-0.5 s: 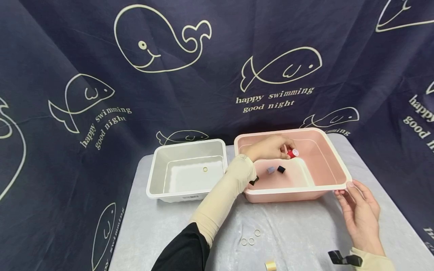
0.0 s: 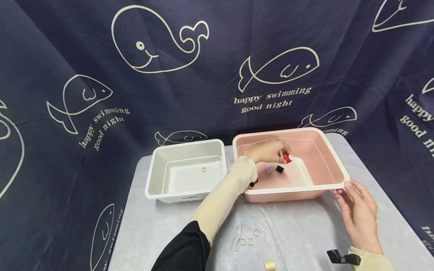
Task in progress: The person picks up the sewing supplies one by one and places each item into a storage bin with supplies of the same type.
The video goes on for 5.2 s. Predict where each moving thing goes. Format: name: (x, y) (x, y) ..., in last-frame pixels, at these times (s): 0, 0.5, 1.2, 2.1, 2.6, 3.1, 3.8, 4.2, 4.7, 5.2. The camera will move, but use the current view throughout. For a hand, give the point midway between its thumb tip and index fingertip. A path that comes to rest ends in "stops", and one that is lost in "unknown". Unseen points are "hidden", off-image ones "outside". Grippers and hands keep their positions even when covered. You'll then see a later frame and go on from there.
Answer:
red thread spool: (288, 159) (282, 163) stops
left hand: (292, 161) (284, 164) (281, 167) (280, 166) (280, 166) (279, 166) (281, 165) (283, 164) (284, 162) (290, 159)

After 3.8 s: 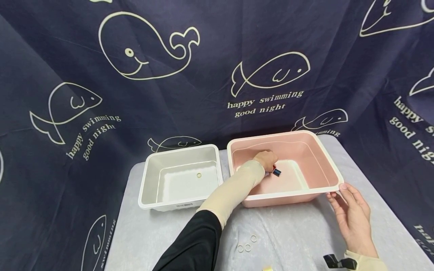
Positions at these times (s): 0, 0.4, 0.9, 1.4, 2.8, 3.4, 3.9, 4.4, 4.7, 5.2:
left hand: (276, 168) (278, 167) (278, 165) (284, 162) (282, 157) (279, 169) (277, 177) (273, 193) (271, 205) (268, 213)

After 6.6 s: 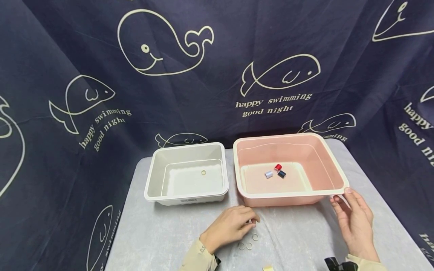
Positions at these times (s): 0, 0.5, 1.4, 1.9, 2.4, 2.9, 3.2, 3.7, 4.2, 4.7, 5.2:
left hand: (261, 224) (261, 229) (266, 238) (269, 247) (272, 256) (272, 261) (272, 262) (269, 265) (269, 252) (263, 245) (263, 244)

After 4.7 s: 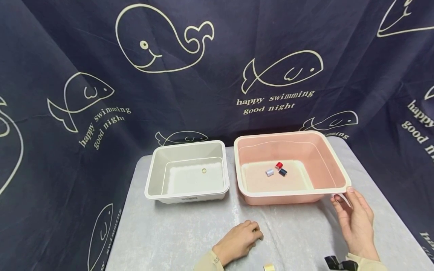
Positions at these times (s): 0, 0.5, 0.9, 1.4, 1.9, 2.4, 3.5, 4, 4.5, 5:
left hand: (264, 243) (263, 242) (262, 239) (257, 240) (251, 243) (253, 242) (245, 241) (252, 252) (254, 267) (269, 267)

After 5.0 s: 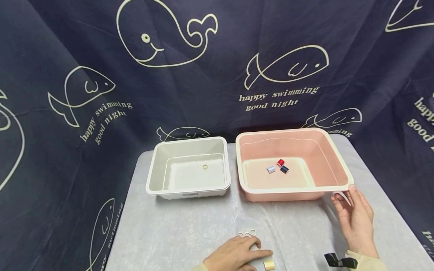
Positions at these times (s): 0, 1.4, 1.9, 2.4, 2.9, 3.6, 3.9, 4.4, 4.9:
pale yellow thread spool: (269, 264) (271, 240) (273, 225) (271, 213) (266, 204) (269, 178) (277, 177) (282, 167) (288, 159)
left hand: (269, 264) (277, 241) (279, 226) (276, 215) (274, 208) (280, 182) (286, 179) (291, 170) (296, 161)

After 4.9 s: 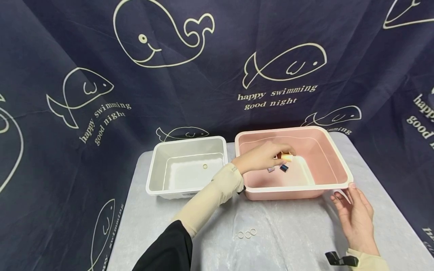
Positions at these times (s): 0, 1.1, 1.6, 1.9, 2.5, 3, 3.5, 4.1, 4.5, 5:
pale yellow thread spool: (287, 157) (301, 148) (297, 152) (296, 155) (298, 158) (297, 160) (292, 162) (284, 163) (281, 163) (280, 165)
left hand: (295, 160) (310, 150) (306, 154) (305, 156) (306, 160) (303, 165) (298, 166) (288, 164) (285, 165) (284, 164)

